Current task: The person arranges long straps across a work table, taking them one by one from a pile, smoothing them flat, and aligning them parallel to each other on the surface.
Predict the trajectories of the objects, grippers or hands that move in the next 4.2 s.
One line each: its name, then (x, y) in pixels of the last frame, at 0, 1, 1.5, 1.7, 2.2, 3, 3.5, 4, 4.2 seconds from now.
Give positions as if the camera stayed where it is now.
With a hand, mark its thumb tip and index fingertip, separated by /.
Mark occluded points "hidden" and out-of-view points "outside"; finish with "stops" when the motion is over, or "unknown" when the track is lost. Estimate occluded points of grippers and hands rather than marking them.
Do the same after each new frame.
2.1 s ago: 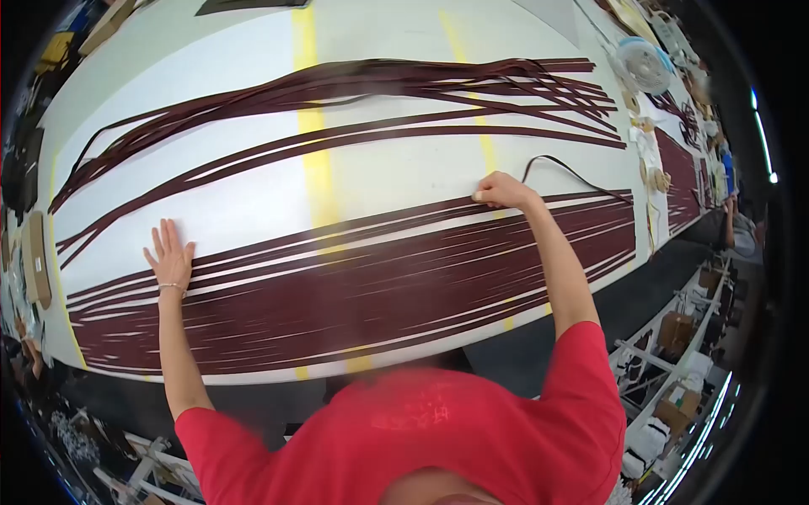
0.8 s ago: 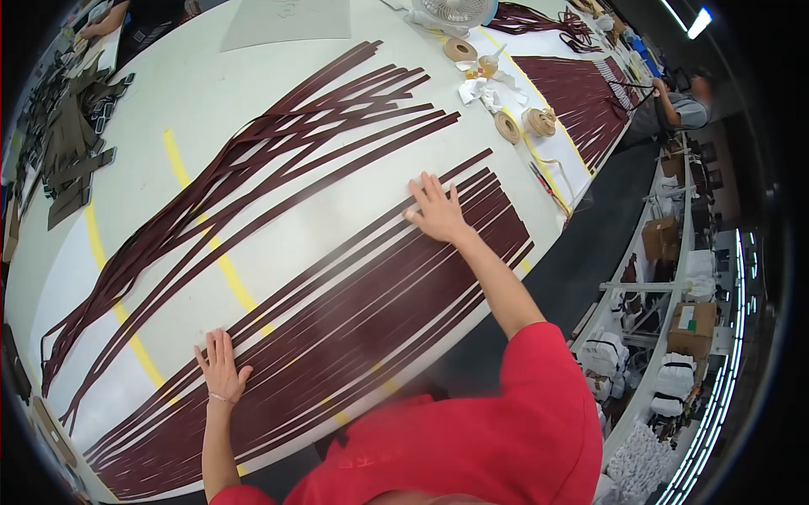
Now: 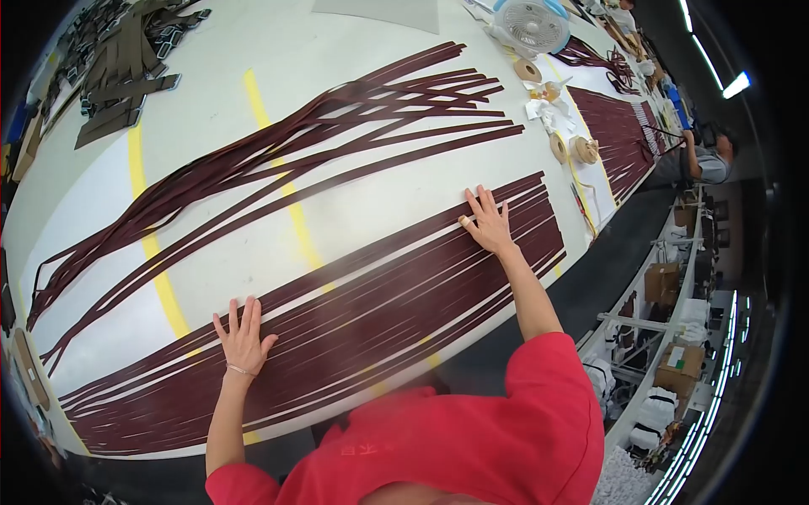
long maroon strap: (157, 271) (160, 278) (169, 288) (167, 283) (175, 275) (222, 258) (234, 247) (221, 255) (218, 254)
long maroon strap: (157, 271) (159, 277) (169, 287) (167, 282) (175, 275) (222, 258) stops
left hand: (275, 338)/(255, 302) (250, 261)/(269, 255) (233, 258)/(250, 253) (249, 239)/(260, 242) (382, 184)/(378, 178) (478, 169)/(474, 180) (484, 169)/(482, 173) (484, 161)/(484, 162) (483, 161)/(482, 161)

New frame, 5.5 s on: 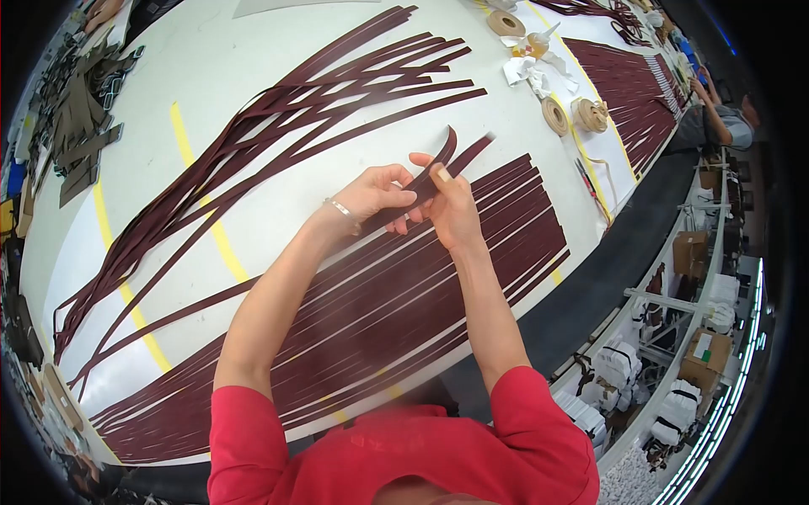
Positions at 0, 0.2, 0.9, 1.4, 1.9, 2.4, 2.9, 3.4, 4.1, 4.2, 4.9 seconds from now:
long maroon strap: (145, 331) (145, 332) (142, 336) (139, 338) (146, 351) (156, 356) (156, 358) (156, 356) stops
long maroon strap: (145, 331) (145, 332) (142, 336) (137, 336) (141, 336) (146, 343) (146, 345) (141, 348) (141, 349) (141, 348) (153, 354)
left hand: (417, 197)/(414, 192) (395, 209)/(395, 213) (348, 232)/(347, 226) (346, 248)/(347, 241) (200, 328)/(191, 327) (191, 339)/(175, 329) (181, 341)/(172, 330) (184, 343)/(173, 329) (183, 342)/(172, 329) (184, 342)/(173, 329) (172, 362)/(155, 346)
right hand: (437, 164)/(413, 162) (442, 158)/(424, 163) (411, 212)/(410, 201) (357, 233)/(358, 204) (353, 243)/(356, 203) (290, 286)/(293, 247) (289, 280)/(282, 259) (285, 266)/(294, 267) (290, 255)/(297, 257) (294, 250)/(300, 253) (215, 355)/(196, 322)

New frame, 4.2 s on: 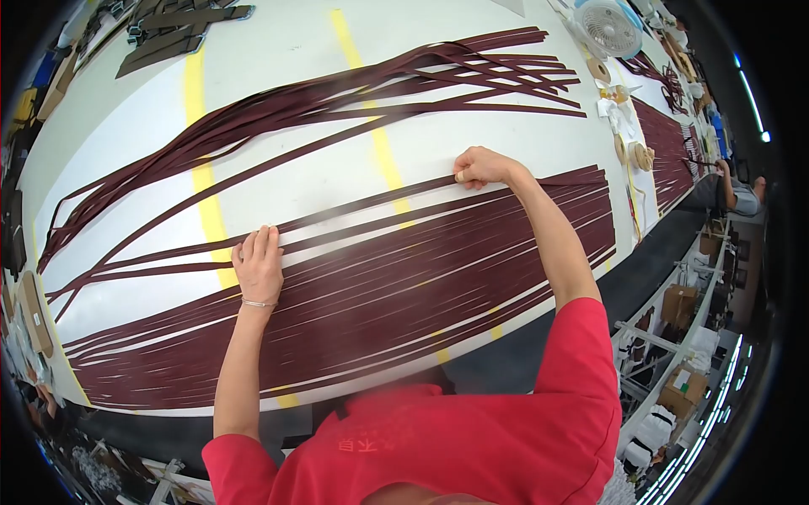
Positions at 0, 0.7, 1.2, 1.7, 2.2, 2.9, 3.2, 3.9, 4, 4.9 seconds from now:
long maroon strap: (219, 265) (233, 260) (242, 265) (252, 262) (244, 267) (198, 284) (265, 262) stops
long maroon strap: (215, 245) (159, 300) (144, 315) (151, 306) (168, 287) (202, 270) (118, 305) (67, 339) (68, 339) (36, 392)
left hand: (277, 251)/(273, 229) (245, 275)/(228, 248) (182, 300)/(169, 282) (221, 281)/(214, 277) (148, 311)/(147, 311) (63, 325)/(61, 333) (120, 290)/(117, 286) (82, 331)/(81, 337) (83, 332)/(82, 336) (53, 327)/(52, 327)
right hand: (460, 178)/(462, 182) (321, 271)/(314, 225) (317, 263)/(311, 224) (247, 266)/(245, 233) (253, 264)/(246, 231) (252, 261)/(247, 231) (252, 262)/(248, 231) (253, 263)/(249, 231) (253, 264)/(250, 232) (103, 344)/(92, 325)

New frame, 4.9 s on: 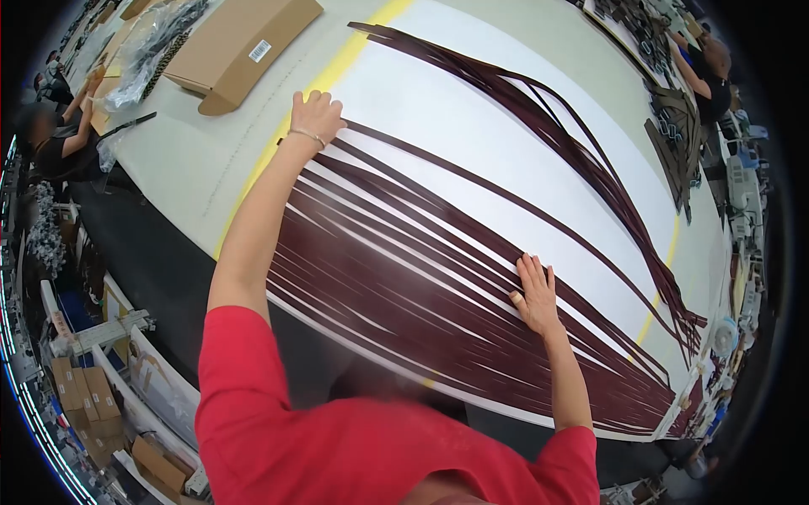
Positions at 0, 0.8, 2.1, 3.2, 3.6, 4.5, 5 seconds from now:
long maroon strap: (607, 357) (609, 358) (608, 350) (603, 339) (602, 337) (601, 345) (600, 350)
long maroon strap: (612, 345) hidden (592, 309) stops
left hand: (345, 117)/(334, 113) (381, 198)/(365, 176) (353, 190)/(349, 184) (315, 155)/(308, 144) (312, 151)/(280, 140) (289, 152)/(282, 135) (285, 156)/(285, 133)

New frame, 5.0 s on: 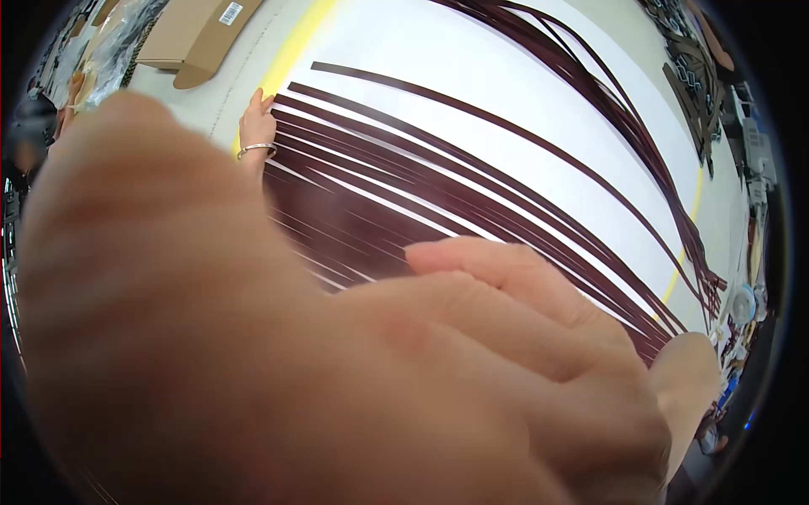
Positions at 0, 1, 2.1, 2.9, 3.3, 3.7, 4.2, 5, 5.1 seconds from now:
left hand: (267, 113)/(265, 90) (258, 124)/(247, 110) (263, 136)/(263, 119) (290, 180)/(286, 173) (315, 186)/(302, 169) (320, 179)/(304, 149) (319, 167)/(288, 140) (347, 140)/(326, 109) (357, 139)/(343, 104)
right hand: (337, 483)/(241, 459) (450, 195)/(457, 144) (422, 202)/(418, 165) (391, 232)/(378, 199) (391, 229)/(381, 192) (389, 220)/(385, 180) (385, 216)/(381, 177) (430, 213)/(435, 172) (430, 214)/(435, 174)

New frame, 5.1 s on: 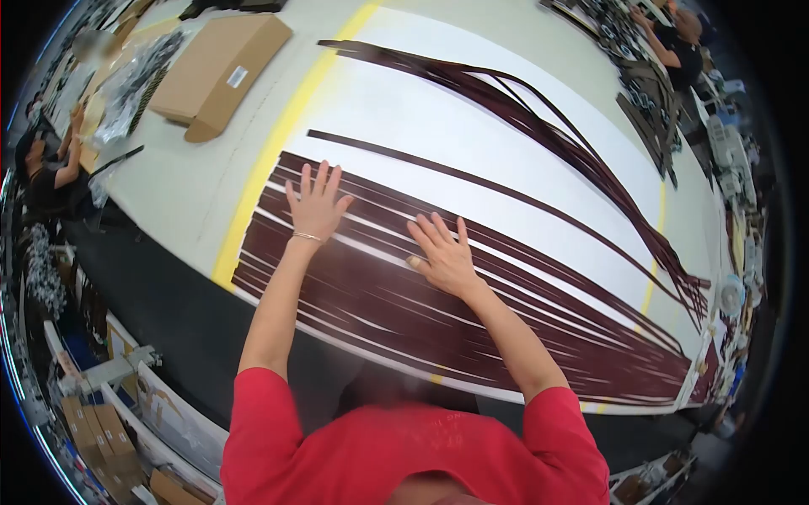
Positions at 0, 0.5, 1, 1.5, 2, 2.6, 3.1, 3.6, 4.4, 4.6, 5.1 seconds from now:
long maroon strap: (641, 268) (641, 268) (633, 264) (628, 261) (626, 261) (622, 274) (642, 285) (643, 289) (640, 304) (635, 307) (618, 296)
left hand: (347, 198)/(336, 168) (397, 182)/(401, 157) (408, 180)/(410, 171) (396, 173)/(411, 165) (388, 179)/(408, 163) (383, 195)/(377, 168) (502, 234)/(507, 207) unknown
right hand: (411, 259)/(413, 225) (531, 212)/(531, 202) (528, 219)/(530, 214) (537, 227)/(530, 218) (534, 227)/(530, 217) (512, 237)/(510, 231) (521, 244)/(521, 238) (562, 271)/(563, 264) (626, 305)/(623, 292) (648, 318)/(646, 305) (651, 323)/(654, 313)

